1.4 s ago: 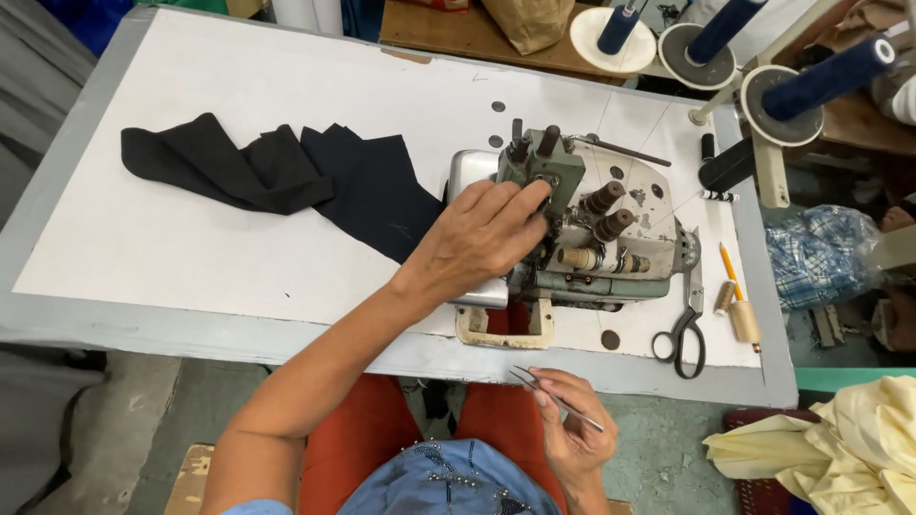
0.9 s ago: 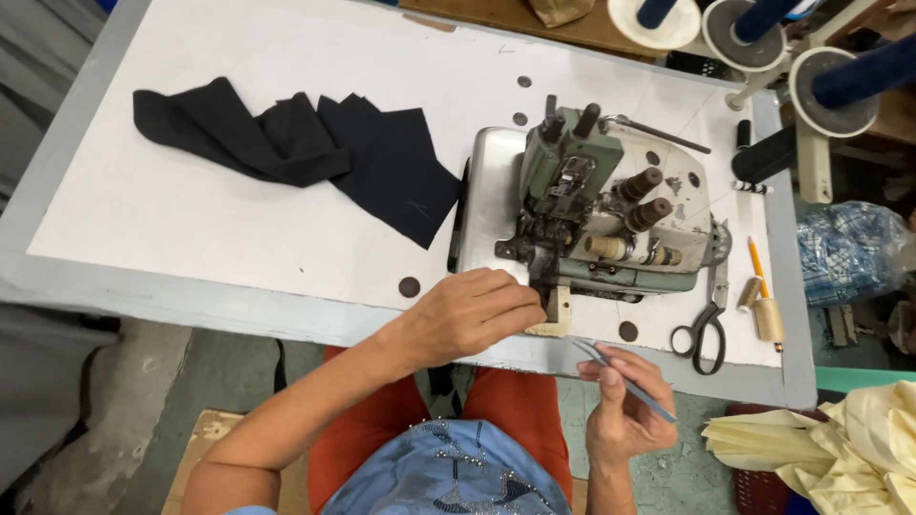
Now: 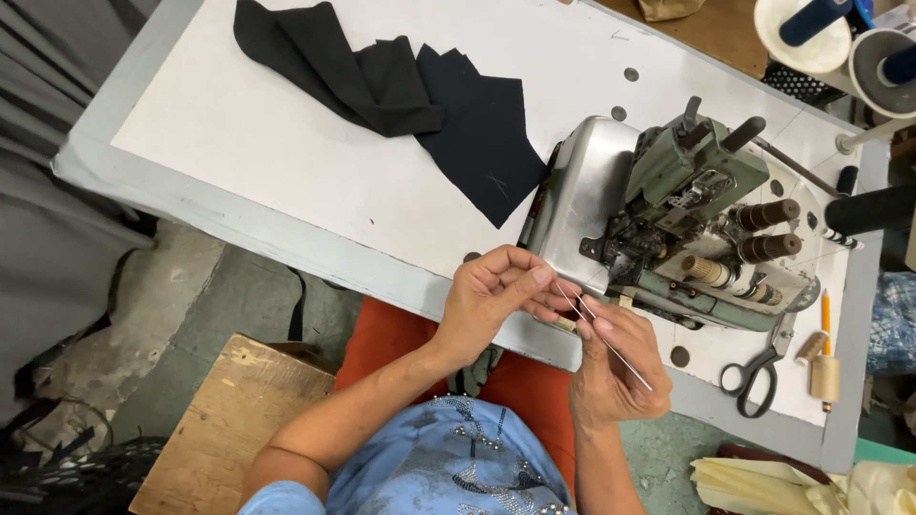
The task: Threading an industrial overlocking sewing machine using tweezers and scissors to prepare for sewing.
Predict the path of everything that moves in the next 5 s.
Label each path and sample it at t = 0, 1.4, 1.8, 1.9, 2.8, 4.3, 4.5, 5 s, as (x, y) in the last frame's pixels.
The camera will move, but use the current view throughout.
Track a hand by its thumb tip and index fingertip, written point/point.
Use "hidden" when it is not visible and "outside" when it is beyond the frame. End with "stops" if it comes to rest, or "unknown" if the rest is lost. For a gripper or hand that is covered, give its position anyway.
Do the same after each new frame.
metal tweezers: (607, 345) (608, 346) (636, 329) (628, 317) (627, 293) stops
left hand: (547, 273)/(555, 281) (552, 277)/(569, 286) (517, 257)/(528, 244) (506, 251)/(517, 236) (505, 252)/(518, 246) stops
right hand: (583, 321)/(598, 324) (588, 325)/(599, 335) (617, 302)/(621, 313) (615, 293)/(616, 301) (618, 272)/(609, 272) (626, 266)/(620, 265) stops

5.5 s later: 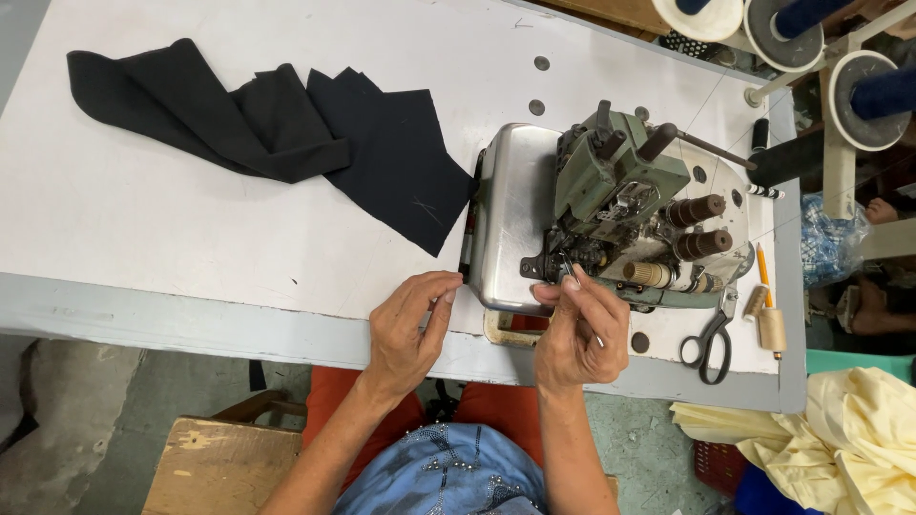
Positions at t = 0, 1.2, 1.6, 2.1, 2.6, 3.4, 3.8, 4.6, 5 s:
metal tweezers: (582, 303) (584, 303) (584, 304) (588, 311) (600, 336) (691, 380) (710, 384) (638, 376) (623, 373)
left hand: (450, 288)/(462, 280) (451, 288)/(463, 281) (451, 288)/(463, 281) (452, 290)/(463, 282) (558, 294)/(554, 258) (611, 230)/(635, 243) (587, 306)/(595, 312) (554, 333)/(553, 322) (545, 330)/(544, 323)
right hand: (571, 279)/(565, 285) (571, 279)/(567, 284) (571, 279)/(567, 284) (575, 287)/(573, 293) (586, 315)/(587, 326) (676, 361)/(681, 362) (697, 368)/(704, 371) (622, 368)/(630, 355) (605, 361)/(614, 353)

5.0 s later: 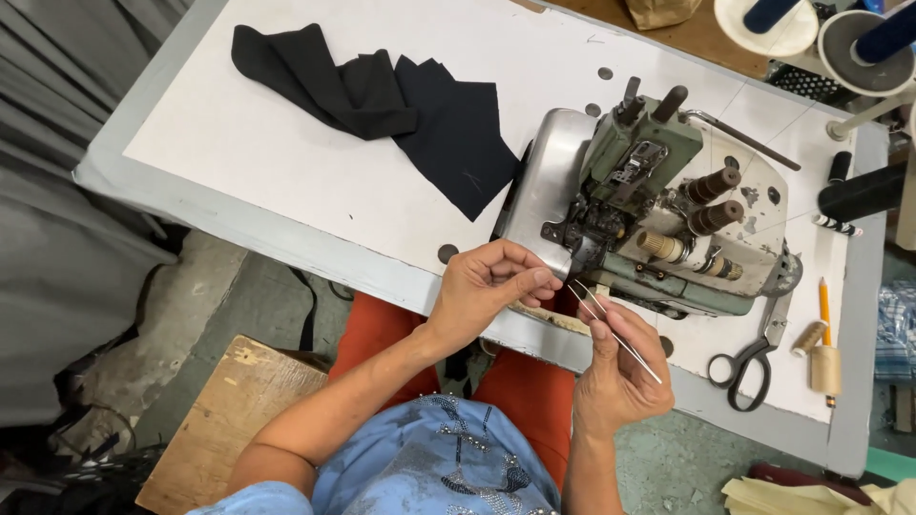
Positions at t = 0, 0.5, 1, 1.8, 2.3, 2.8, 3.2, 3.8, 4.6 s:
metal tweezers: (615, 335) (591, 331) (590, 327) (593, 299) (584, 275) (582, 269) stops
left hand: (545, 277)/(547, 274) (548, 267)/(560, 276) (546, 267)/(559, 276) (473, 236)/(483, 219) (464, 232)/(475, 224) stops
right hand: (600, 320)/(610, 314) (573, 311)/(583, 315) (572, 308)/(580, 313) (581, 280)/(582, 284) (577, 253)/(570, 250) stops

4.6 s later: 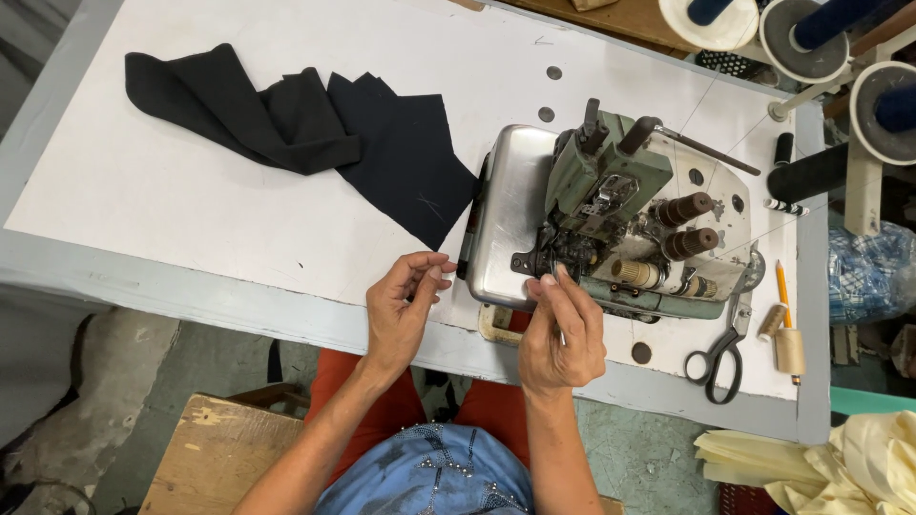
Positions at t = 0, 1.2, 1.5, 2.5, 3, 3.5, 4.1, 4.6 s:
left hand: (437, 270)/(447, 261) (438, 270)/(447, 261) (438, 270)/(448, 261) (438, 271)/(447, 263) (484, 248)/(489, 232) (536, 240)/(541, 233) (533, 244)/(539, 232) (532, 247)/(536, 231)

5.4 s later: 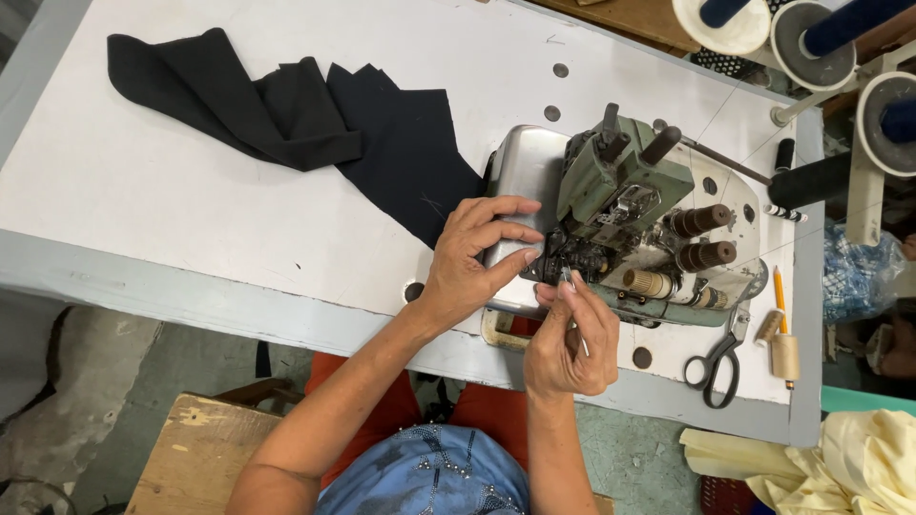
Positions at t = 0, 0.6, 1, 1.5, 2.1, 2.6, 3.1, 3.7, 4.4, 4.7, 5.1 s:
metal tweezers: (574, 310) (575, 310) (572, 310) (573, 308) (574, 310) (575, 308) (576, 310) (576, 310) (625, 317) (612, 290) (610, 270)
right hand: (571, 285)/(566, 286) (571, 284)/(569, 284) (569, 284)/(565, 285) (568, 281)/(564, 284) (567, 283)/(564, 285) (570, 281)/(565, 282) (570, 283)/(567, 285) (570, 283)/(568, 284) (614, 302)/(623, 301) (594, 274)/(603, 277) (594, 257)/(603, 257)

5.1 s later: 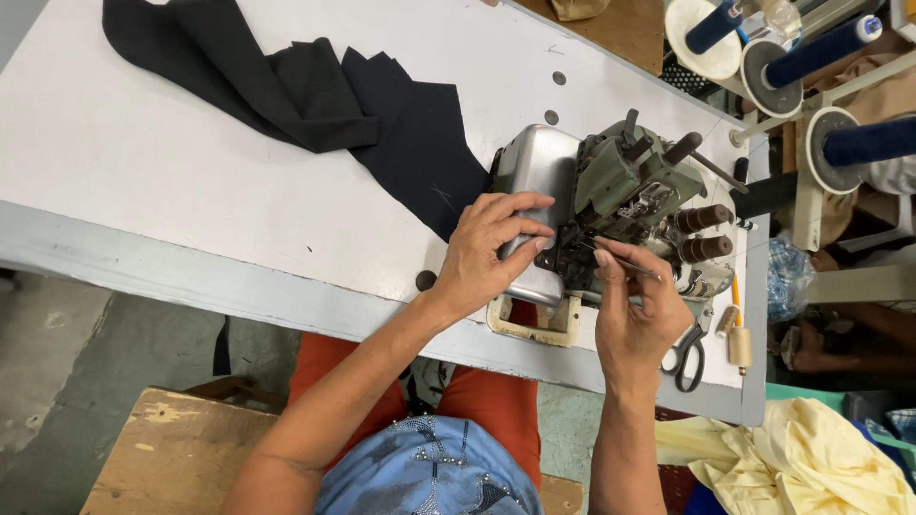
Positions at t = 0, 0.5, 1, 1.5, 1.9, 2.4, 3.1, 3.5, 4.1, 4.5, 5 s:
metal tweezers: (620, 259) (609, 248) (602, 247) (622, 255) (610, 277) (603, 285) (601, 279) (602, 279) (607, 281) (604, 286) (614, 298)
left hand: (545, 240)/(554, 235) (541, 242)/(552, 235) (540, 243)/(551, 236) (539, 244)/(551, 238) (540, 243)/(550, 237) (540, 241)/(551, 238) (541, 241)/(551, 239) (540, 241)/(551, 238) (539, 240)/(550, 238) (539, 240)/(550, 238) (561, 252)/(572, 246)
right hand: (606, 247)/(614, 247) (596, 242)/(602, 241) (589, 237)/(595, 236) (603, 241)/(609, 245) (590, 258)/(597, 260) (581, 266)/(588, 268) (585, 258)/(590, 265) (585, 258)/(589, 266) (590, 261)/(594, 272) (586, 272)/(592, 282) (598, 282)/(605, 293)

